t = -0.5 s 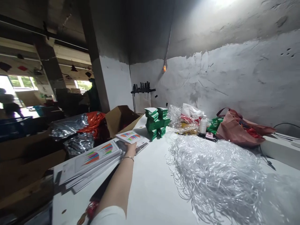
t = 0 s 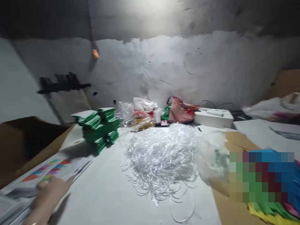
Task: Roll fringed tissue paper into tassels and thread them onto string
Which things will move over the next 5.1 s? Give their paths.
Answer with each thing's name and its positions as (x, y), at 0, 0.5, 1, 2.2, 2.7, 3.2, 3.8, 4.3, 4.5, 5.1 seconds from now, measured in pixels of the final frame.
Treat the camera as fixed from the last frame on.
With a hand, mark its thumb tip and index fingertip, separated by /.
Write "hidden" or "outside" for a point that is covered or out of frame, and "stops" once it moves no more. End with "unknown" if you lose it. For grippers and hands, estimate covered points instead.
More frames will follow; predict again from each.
stack of blue fringed tissue: (277, 170) (277, 170) (284, 165) (277, 183) (280, 183) stops

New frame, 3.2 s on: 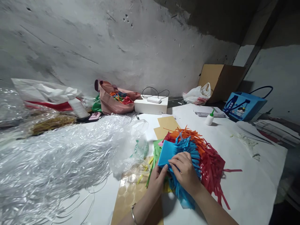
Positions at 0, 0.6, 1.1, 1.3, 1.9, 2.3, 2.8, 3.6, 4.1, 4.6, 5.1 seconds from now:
right hand: (171, 162)/(167, 163) (171, 162)/(169, 167) (170, 163)/(170, 168) (171, 162)/(171, 169) (170, 164)/(172, 171) (170, 166)/(171, 171) (170, 165)/(171, 171) (170, 167)/(172, 172) (169, 167)/(172, 171) (175, 164)/(170, 167) (173, 169)/(172, 171)

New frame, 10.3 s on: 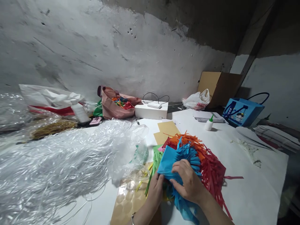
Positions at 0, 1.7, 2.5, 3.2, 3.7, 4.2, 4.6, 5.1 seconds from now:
stack of blue fringed tissue: (179, 167) (177, 175) (175, 183) stops
blue fringed tissue sheet: (170, 160) (241, 133) hidden outside outside outside outside outside
left hand: (165, 171)/(168, 170) (163, 151)/(157, 145) unknown
right hand: (173, 178)/(171, 175) (249, 131)/(250, 126) unknown

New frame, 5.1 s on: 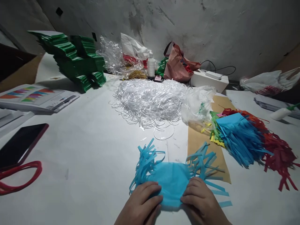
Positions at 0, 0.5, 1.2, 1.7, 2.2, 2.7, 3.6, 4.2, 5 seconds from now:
blue fringed tissue sheet: (171, 182) (171, 183) (172, 184) (171, 176) (173, 170) (169, 172) (165, 169) (171, 169) (168, 172)
blue fringed tissue sheet: (171, 186) (175, 185) (178, 200) (178, 200) (178, 200) (173, 199) (171, 185) (185, 195) (169, 193)
right hand: (185, 201)/(181, 204) (183, 199)/(185, 205) (187, 195)/(184, 202) (183, 174)/(183, 181) (181, 164)/(181, 166) (179, 162)/(181, 165) (179, 163)/(180, 166) (180, 164)/(180, 166) (180, 178)/(172, 176)

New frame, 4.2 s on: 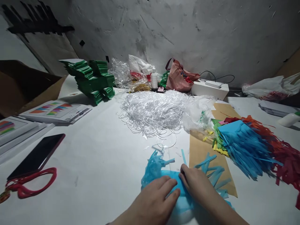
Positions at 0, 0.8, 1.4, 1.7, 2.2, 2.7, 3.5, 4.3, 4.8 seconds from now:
blue fringed tissue sheet: (172, 178) (170, 181) (171, 183) (171, 178) (171, 178) (173, 177) (171, 181) (168, 176) (187, 135)
blue fringed tissue sheet: (180, 200) (168, 200) (172, 195) (172, 195) (172, 195) (172, 195) (172, 195) (174, 200) (175, 192)
left hand: (167, 195)/(174, 188) (159, 183)/(164, 177) (157, 185)/(161, 188) (158, 176)/(159, 183) (158, 172)/(157, 177) (168, 181)/(167, 185) (158, 176)/(158, 183) (170, 204)/(167, 208) (157, 199)/(170, 184)
right hand: (182, 174)/(182, 176) (181, 188)/(174, 186) (188, 189)/(181, 186) (185, 175)/(186, 184) (188, 173)/(183, 174) (178, 181)/(179, 190) (185, 176)/(184, 180) (172, 175)/(173, 181) (187, 135)/(187, 138)

